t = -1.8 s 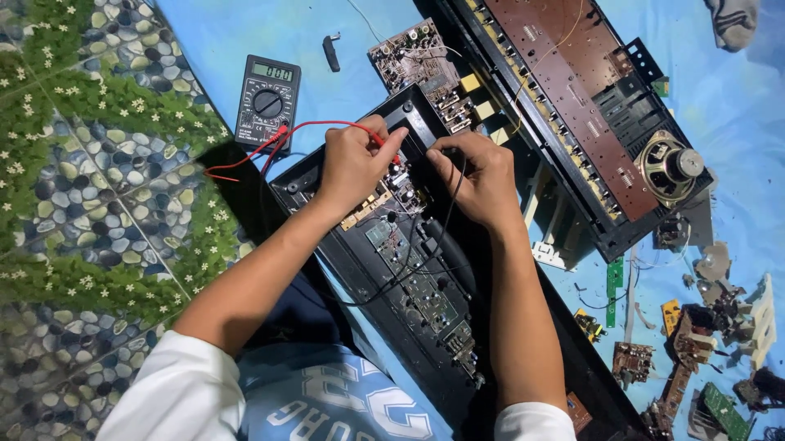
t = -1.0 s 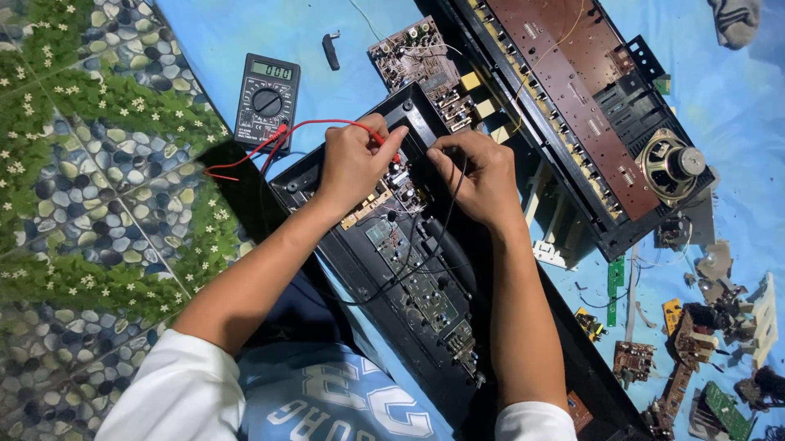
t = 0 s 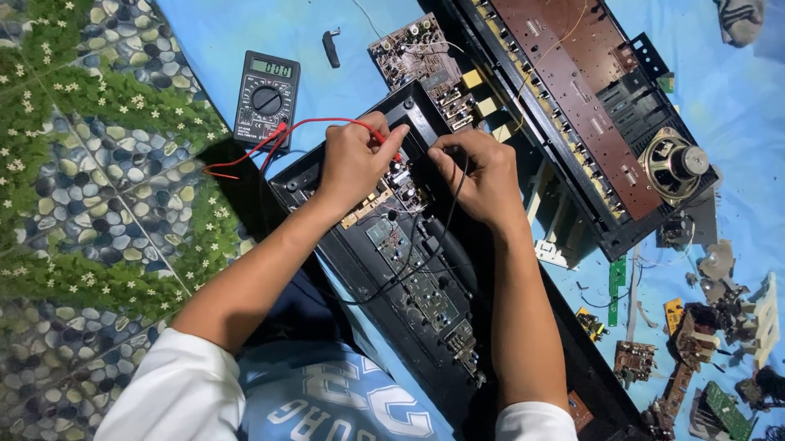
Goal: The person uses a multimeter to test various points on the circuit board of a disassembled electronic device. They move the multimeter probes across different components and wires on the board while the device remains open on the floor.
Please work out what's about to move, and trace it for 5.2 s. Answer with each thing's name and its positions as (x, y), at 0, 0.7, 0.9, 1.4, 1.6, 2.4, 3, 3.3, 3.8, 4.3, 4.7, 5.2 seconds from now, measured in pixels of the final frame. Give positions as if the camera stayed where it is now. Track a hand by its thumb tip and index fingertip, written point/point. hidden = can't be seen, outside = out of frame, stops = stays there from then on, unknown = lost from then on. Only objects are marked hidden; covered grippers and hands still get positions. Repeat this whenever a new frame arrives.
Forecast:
red multimeter probe: (383, 140) (381, 145) (382, 148) (393, 155) (394, 160) (396, 156) (400, 163) stops
black multimeter probe: (442, 152) (445, 151) (446, 153) (461, 161) (465, 164) (478, 201) (457, 173) (446, 171) stops
left hand: (401, 129)/(386, 154) (404, 134)/(387, 158) (404, 137)/(389, 162) (414, 146)/(399, 168) (417, 151)/(402, 172) (418, 144)/(401, 168) (419, 155)/(401, 178) (422, 155)/(400, 182) stops
right hand: (433, 149)/(435, 146) (435, 151)/(437, 145) (436, 147)/(436, 144) (453, 160)/(453, 155) (457, 162)/(455, 158) (463, 195)/(468, 190) (446, 169)/(450, 168) (435, 168)/(441, 166) stops

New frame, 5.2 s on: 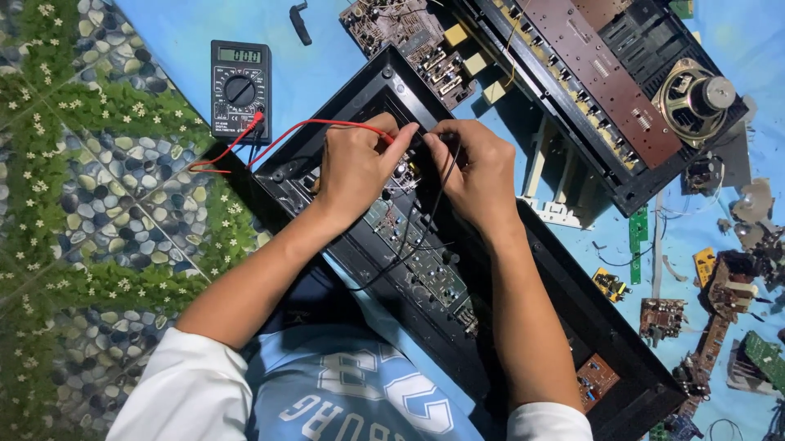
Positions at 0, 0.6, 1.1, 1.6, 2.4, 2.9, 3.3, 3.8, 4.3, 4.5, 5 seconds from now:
black multimeter probe: (440, 137) (441, 138) (441, 138) (442, 139) (441, 139) (442, 139) (442, 139) (443, 139) (443, 140) (443, 140) (454, 145)

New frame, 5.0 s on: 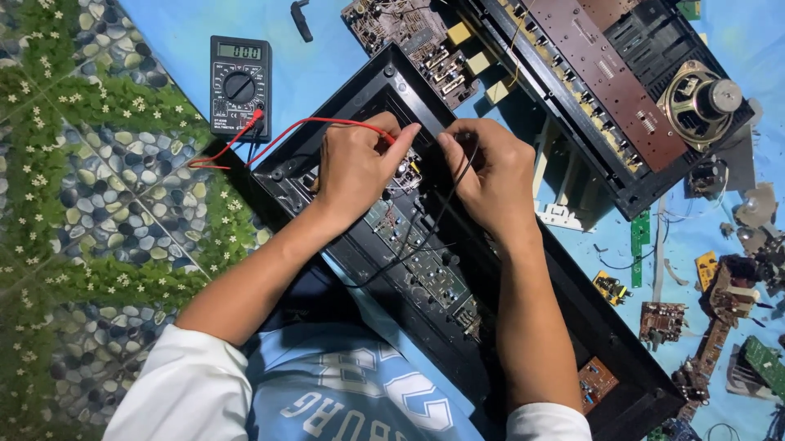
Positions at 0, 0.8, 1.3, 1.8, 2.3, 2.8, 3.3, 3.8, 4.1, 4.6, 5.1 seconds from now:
red multimeter probe: (390, 140) (373, 149) (377, 150) (379, 153) stops
black multimeter probe: (457, 138) (442, 178) (440, 186) (429, 191) (426, 190) (427, 189) stops
left hand: (411, 126)/(393, 158) (398, 135)/(385, 162) (397, 135)/(382, 163) (399, 140)/(383, 166) (398, 140)/(385, 165) (399, 139)/(384, 164) (401, 140)/(384, 164) (403, 139)/(387, 164) stops
right hand: (443, 132)/(448, 134) (438, 177)/(441, 171) (443, 186)/(443, 180) (433, 189)/(434, 185) (427, 188)/(429, 182) (429, 188)/(432, 183) (429, 189)/(432, 183) (431, 187)/(433, 182) stops

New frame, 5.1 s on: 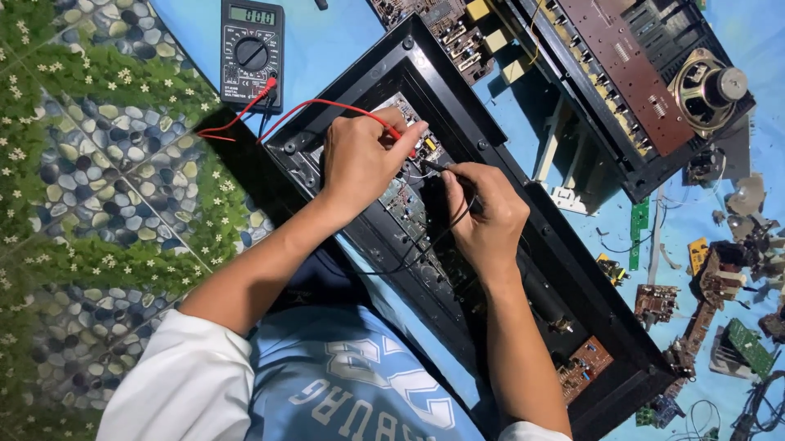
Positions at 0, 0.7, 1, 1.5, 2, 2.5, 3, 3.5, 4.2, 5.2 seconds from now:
red multimeter probe: (397, 136) (403, 137) (403, 138) (411, 140) (414, 143) (414, 148) (382, 125) (359, 139) (375, 133) (391, 141)
black multimeter probe: (446, 170) (448, 170) (448, 170) (448, 166) (449, 167) (450, 166) (465, 165) (465, 167) (436, 158) (445, 168)
left hand: (423, 124)/(402, 147) (423, 125)/(405, 148) (425, 126)/(404, 148) (434, 131)/(412, 151) (438, 133)/(416, 155) (439, 135)/(416, 155) (409, 105)/(396, 137) (381, 119)/(373, 145) (398, 110)/(386, 140) (410, 124)/(392, 152)
right hand: (449, 170)/(451, 165) (450, 168)/(451, 165) (448, 170)/(450, 165) (452, 166)/(454, 162) (450, 167)/(453, 164) (452, 167)/(454, 163) (469, 165)/(470, 162) (472, 166)/(472, 164) (446, 159)/(446, 159) (437, 164)/(438, 158)

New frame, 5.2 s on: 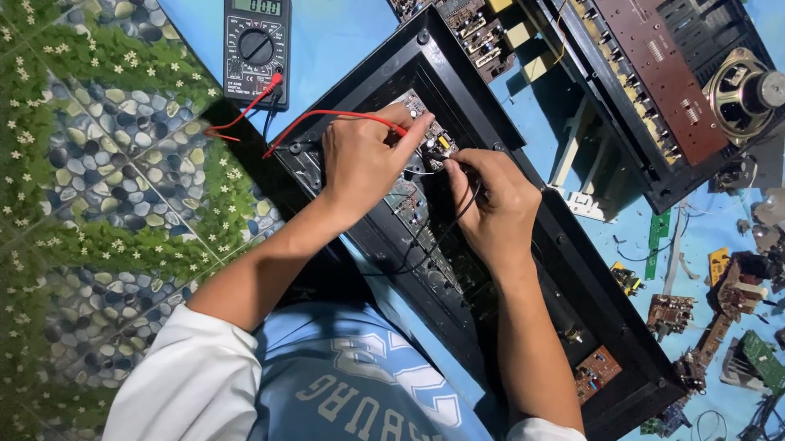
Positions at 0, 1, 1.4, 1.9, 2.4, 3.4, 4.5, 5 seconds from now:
red multimeter probe: (404, 132) (405, 126) (406, 128) (405, 129) (393, 126) (397, 140) (336, 126) (345, 133)
black multimeter probe: (460, 163) (470, 129) (465, 122) (462, 123) (458, 124) (459, 127) (431, 146) (427, 149)
left hand: (425, 116)/(404, 144) (425, 113)/(407, 140) (428, 114)/(408, 143) (426, 115)/(407, 143) (413, 109)/(395, 141) (420, 127)/(402, 151) (353, 100)/(349, 138) (363, 113)/(356, 141)
right hand: (451, 158)/(453, 152) (458, 127)/(465, 126) (453, 120)/(463, 121) (450, 120)/(460, 120) (448, 120)/(458, 120) (448, 122)/(457, 120) (432, 140)/(432, 137) (428, 145)/(432, 142)

